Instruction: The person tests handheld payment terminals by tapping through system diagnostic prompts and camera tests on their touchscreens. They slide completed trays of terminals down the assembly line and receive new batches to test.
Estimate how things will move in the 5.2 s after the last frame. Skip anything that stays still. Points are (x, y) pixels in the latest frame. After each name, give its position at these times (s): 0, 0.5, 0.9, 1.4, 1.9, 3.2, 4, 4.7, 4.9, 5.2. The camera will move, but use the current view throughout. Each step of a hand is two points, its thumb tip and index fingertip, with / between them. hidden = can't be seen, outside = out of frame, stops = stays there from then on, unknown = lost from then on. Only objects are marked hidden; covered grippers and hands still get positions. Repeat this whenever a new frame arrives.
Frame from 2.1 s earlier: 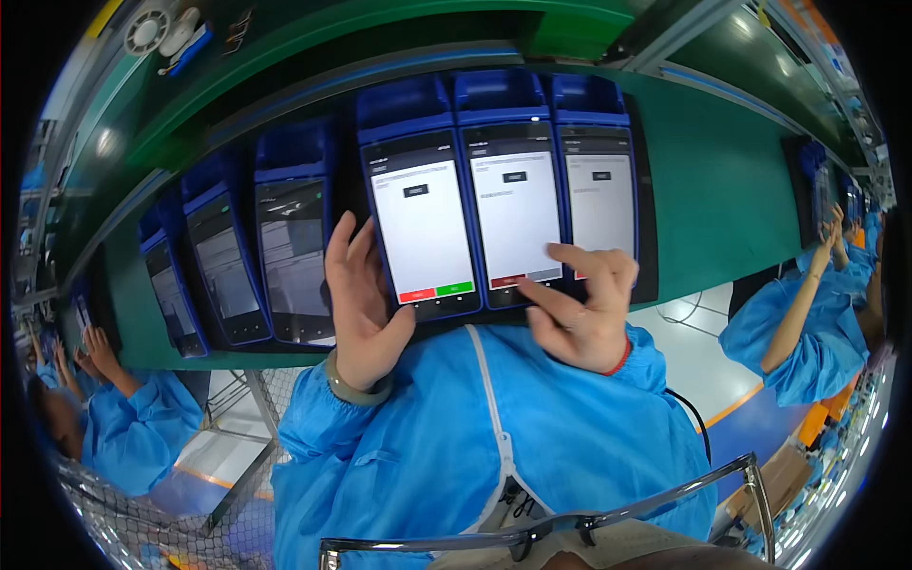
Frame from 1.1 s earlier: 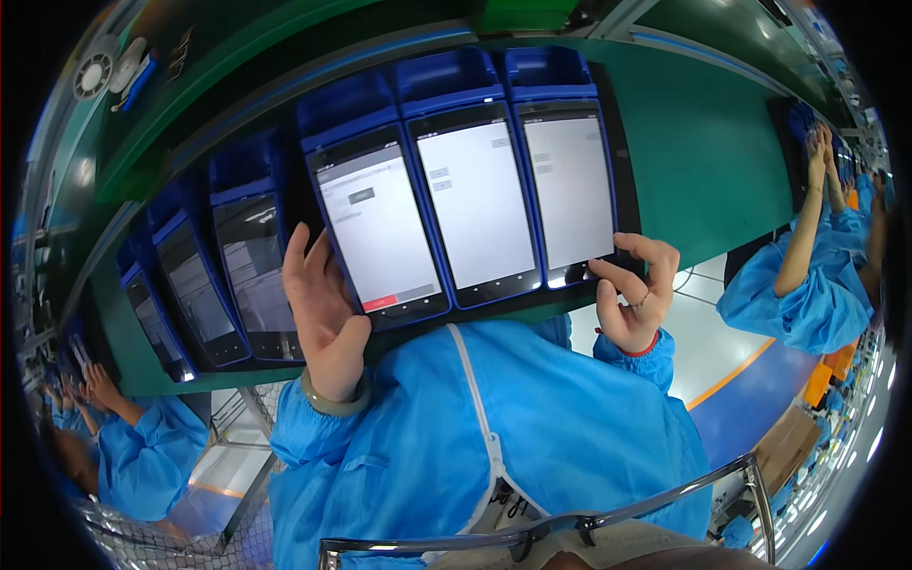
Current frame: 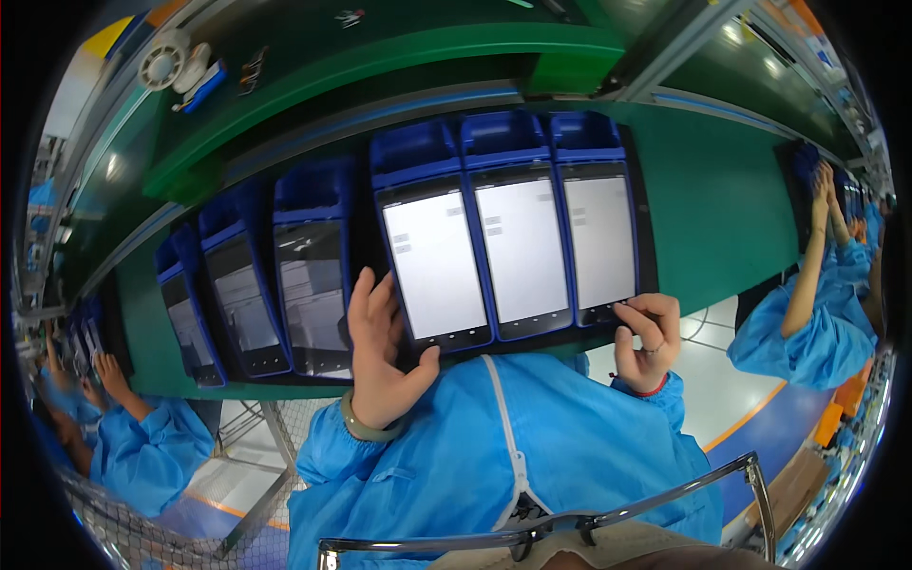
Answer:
blue payment terminal: (190, 313) (190, 313) (190, 313) (190, 313) (190, 313) (355, 258) (373, 236) (387, 254) stops
blue payment terminal: (244, 288) (244, 288) (244, 288) (244, 288) (244, 288) (485, 224) (461, 222) (472, 229) stops
blue payment terminal: (314, 274) (314, 274) (314, 274) (314, 274) (314, 274) (596, 218) (547, 219) (557, 214) stops
black tray mat: (266, 285) (266, 285) (266, 285) (266, 285) (266, 285) (472, 234) (461, 240) stops
left hand: (431, 355)/(364, 271) (423, 350)/(356, 266) (413, 354)/(357, 265) (429, 338)/(363, 262) (168, 359)/(159, 335) (272, 259)/(275, 219) (292, 191)/(313, 153) (304, 275)/(295, 220) (375, 337)/(324, 251) (376, 344)/(324, 252)
right hand: (619, 326)/(619, 309) (610, 336)/(610, 322) (598, 341)/(597, 323) (548, 357)/(540, 336) (548, 354)/(540, 333) (618, 277)/(644, 222) (596, 192)/(585, 163) (585, 194)/(589, 161) (577, 306)/(575, 279) (556, 335)/(551, 308)

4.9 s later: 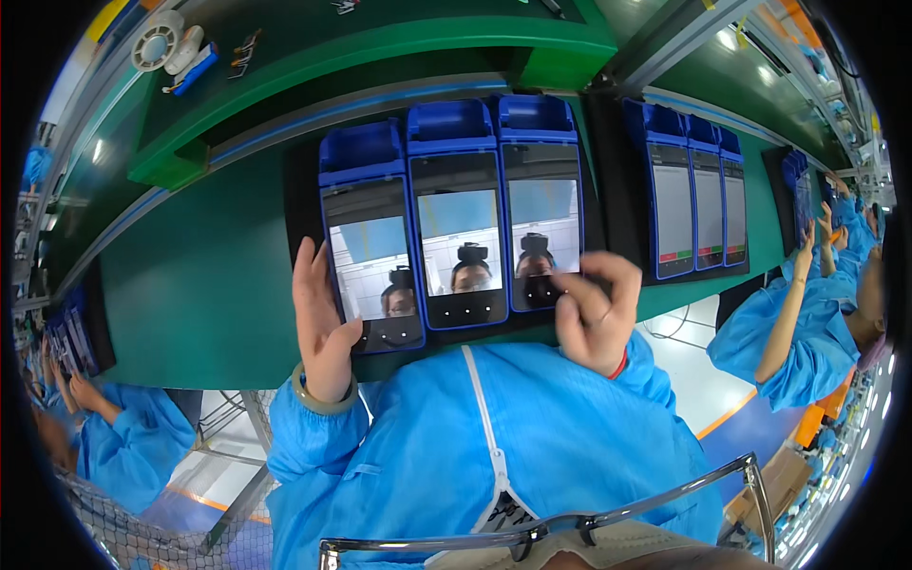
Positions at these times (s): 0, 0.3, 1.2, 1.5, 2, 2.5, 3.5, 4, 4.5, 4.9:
blue payment terminal: (668, 195) (668, 195) (668, 195) (668, 195) (668, 195) (668, 195) (668, 195) (671, 194) (723, 200) (737, 207)
blue payment terminal: (707, 197) (707, 197) (707, 197) (707, 197) (707, 197) (707, 197) (707, 197) (712, 203) (750, 207) (760, 210)
blue payment terminal: (732, 201) (732, 201) (732, 201) (732, 201) (732, 201) (732, 201) (732, 201) (753, 212) (773, 213) (778, 211)
black tray mat: (690, 197) (690, 197) (690, 197) (690, 197) (690, 197) (690, 197) (690, 197) (699, 205) (735, 209) (745, 211)
left hand: (359, 327)/(309, 239) (360, 334)/(309, 240) (372, 351)/(313, 259) (365, 357)/(307, 264) (368, 351)/(315, 261) (398, 334)/(320, 260) (324, 231)/(323, 197) (292, 241)/(285, 208) (307, 271)/(281, 218) (321, 297)/(286, 229)
right hand: (561, 301)/(560, 274) (540, 328)/(535, 302) (564, 313)/(559, 294) (562, 315)/(558, 298) (536, 331)/(532, 317) (513, 335)/(508, 307) (585, 178)/(590, 139) (600, 176)/(596, 143) (671, 191)/(662, 159) (696, 210)/(687, 183)

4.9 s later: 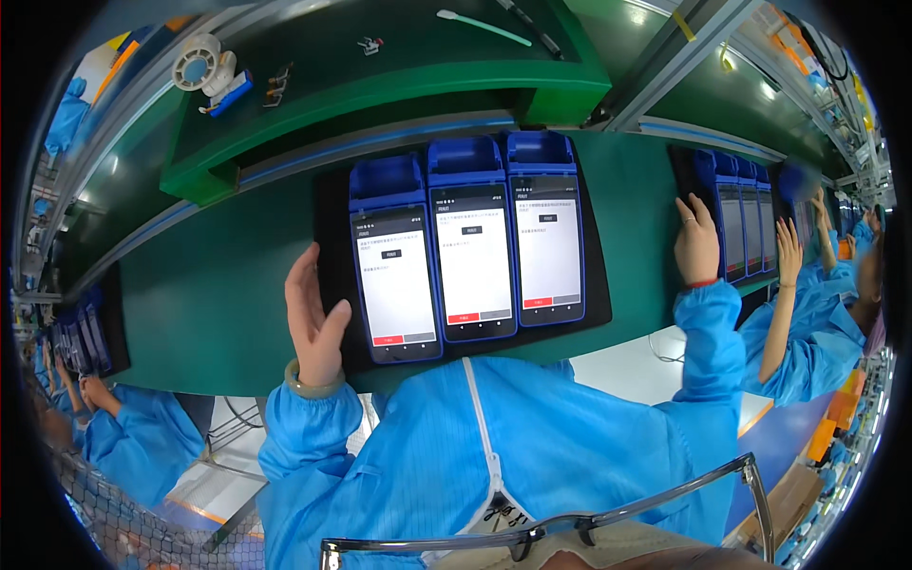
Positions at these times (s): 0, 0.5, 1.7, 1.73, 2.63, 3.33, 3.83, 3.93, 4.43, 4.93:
blue payment terminal: (728, 221) (710, 218) (710, 218) (710, 218) (710, 218) (710, 218) hidden hidden hidden hidden
blue payment terminal: (750, 221) (730, 217) (730, 217) (730, 217) (730, 217) (730, 217) hidden hidden hidden hidden
blue payment terminal: (767, 221) (745, 216) (745, 216) (745, 216) (745, 216) (745, 216) hidden hidden hidden hidden
blue payment terminal: hidden hidden (146, 299) (146, 299) (146, 299) (146, 299) (146, 299) (146, 299) (123, 323) (161, 293)
blue payment terminal: hidden hidden (172, 299) (172, 299) (172, 299) (172, 299) (172, 299) (172, 299) (160, 323) (209, 302)
black tray mat: (735, 224) (714, 218) (714, 218) (714, 218) (714, 218) (714, 218) hidden hidden hidden hidden
black tray mat: hidden hidden (191, 298) (191, 298) (191, 298) (191, 298) (187, 282) (185, 288) (201, 305) (243, 295)
left hand: (343, 312)/(312, 249) (372, 347)/(327, 267) (337, 244)/(339, 206) (337, 244)/(340, 207) (389, 370)/(340, 289) (357, 343)/(322, 286) (215, 318)/(211, 284) (216, 320)/(218, 281) (284, 323)/(276, 320) (136, 305)/(147, 304)
right hand: (690, 227)/(680, 202) (552, 333)/(547, 308) (590, 196)/(573, 173) (590, 196)/(572, 172) (588, 302)/(598, 266) (497, 354)/(484, 329) (567, 335)/(565, 312) (580, 325)/(579, 301) (622, 294)/(618, 275) (623, 299)/(620, 282)

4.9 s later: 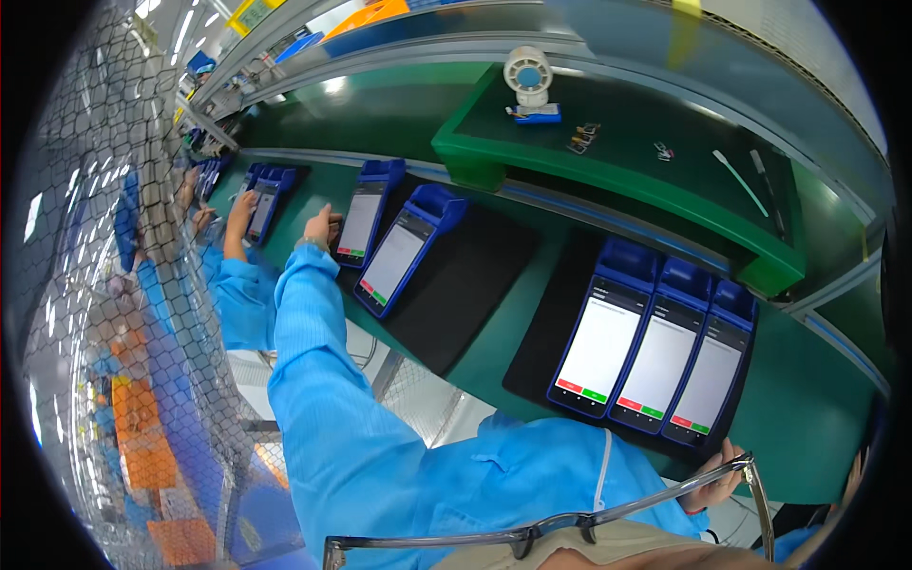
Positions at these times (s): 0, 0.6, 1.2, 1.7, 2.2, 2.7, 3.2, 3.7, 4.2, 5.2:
blue payment terminal: (366, 214) (439, 242) (597, 326) (611, 330) (642, 349) stops
blue payment terminal: (406, 252) (515, 289) (674, 371) (675, 374) (681, 376) stops
black tray mat: (435, 268) (528, 301) (664, 367) stops
left hand: (329, 204)/(337, 211) (391, 236)/(411, 237) (528, 335)/(531, 311) (561, 264)/(585, 255) (598, 406)/(603, 314) (597, 408)/(602, 323) (598, 397)/(609, 321) (592, 371)/(592, 305) (601, 353)/(598, 295) (600, 391)/(606, 315)
right hand: (722, 458)/(729, 442) (727, 478)/(737, 460) (710, 430)/(737, 397) (728, 358)/(712, 334) (669, 441)/(709, 383) (674, 439)/(706, 388) (683, 422)/(708, 376) (755, 416)/(775, 373) (766, 555)/(785, 530) (757, 339)/(754, 328)

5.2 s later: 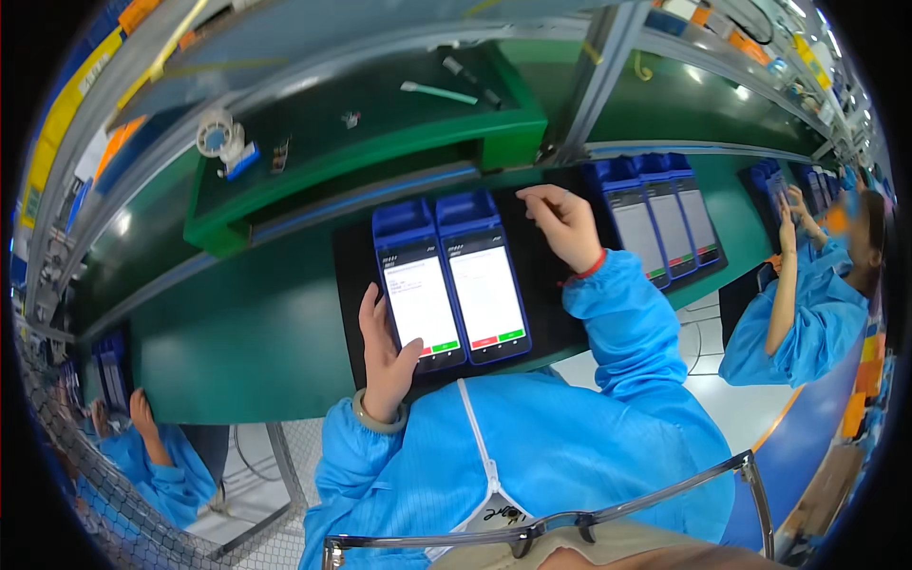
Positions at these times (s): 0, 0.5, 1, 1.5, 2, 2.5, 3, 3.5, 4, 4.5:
left hand: (418, 344)/(376, 284) (423, 362)/(377, 293) (427, 362)/(374, 295) (424, 367)/(378, 296) (411, 372)/(373, 294) (417, 371)/(372, 292) (411, 374)/(371, 292) (419, 369)/(375, 294) (433, 359)/(373, 297) (384, 358)/(362, 308)
right hand: (530, 203)/(521, 197) (524, 358)/(523, 335) (527, 356)/(525, 329) (525, 337)/(523, 314) (512, 362)/(507, 337) (505, 385)/(501, 354) (515, 357)/(509, 337) (522, 353)/(516, 338) (533, 355)/(529, 344) (537, 354)/(530, 341)

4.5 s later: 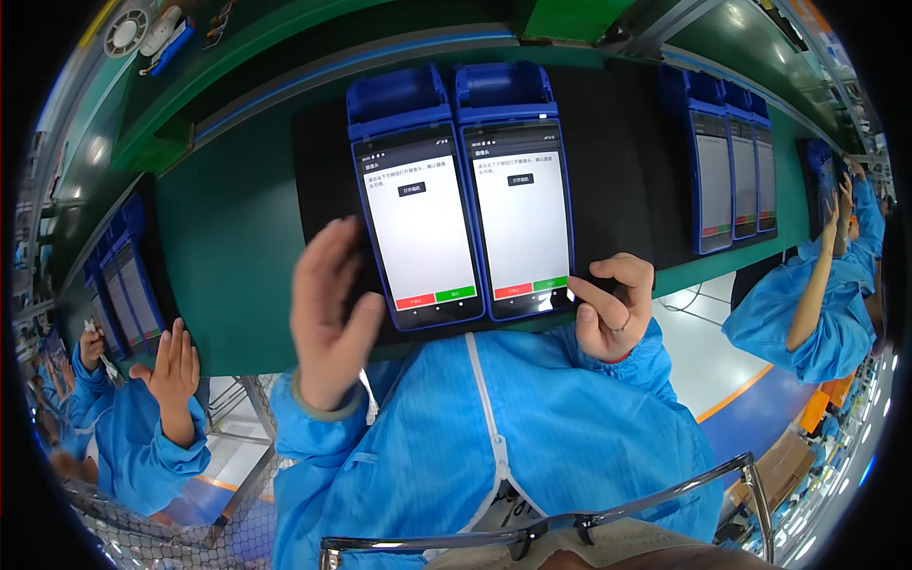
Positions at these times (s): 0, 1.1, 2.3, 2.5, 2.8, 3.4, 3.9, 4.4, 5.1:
blue payment terminal: (415, 204) (415, 204) (415, 204) (415, 204) (415, 204) (415, 204) (479, 189) (691, 155) (696, 157)
blue payment terminal: (517, 197) (517, 197) (517, 197) (517, 197) (517, 197) (517, 197) (566, 175) (731, 160) (735, 162)
blue payment terminal: (100, 302) (108, 332) (136, 311) (146, 303) (144, 300) (142, 286) (164, 281) (292, 213) (289, 215)
blue payment terminal: (117, 289) (128, 320) (183, 293) (196, 282) (193, 278) (194, 275) (233, 267) (463, 194) (473, 189)
blue payment terminal: (138, 275) (148, 273) (230, 274) (246, 262) (245, 259) (248, 258) (303, 250) (565, 184) (575, 180)
black tray mat: (479, 199) (479, 199) (479, 199) (479, 199) (479, 199) (479, 199) (520, 194) (698, 160) (702, 162)
black tray mat: (134, 276) (148, 295) (206, 284) (218, 274) (216, 271) (220, 266) (259, 260) (434, 196) (445, 192)
left hand: (366, 298)/(332, 224) (192, 289)/(190, 283) (113, 284)/(112, 272) (109, 316)/(108, 309) (124, 316)/(133, 318) (125, 284)/(140, 277) (147, 283)/(155, 265) (241, 232)/(251, 199) (292, 255)/(228, 188)
right hand: (576, 301)/(572, 284) (583, 290)/(580, 274) (492, 333)/(482, 311) (453, 329)/(437, 301) (589, 269)/(592, 235) (635, 292)/(639, 265) (620, 333)/(620, 295) (636, 331)/(641, 288) (532, 315)/(527, 287)

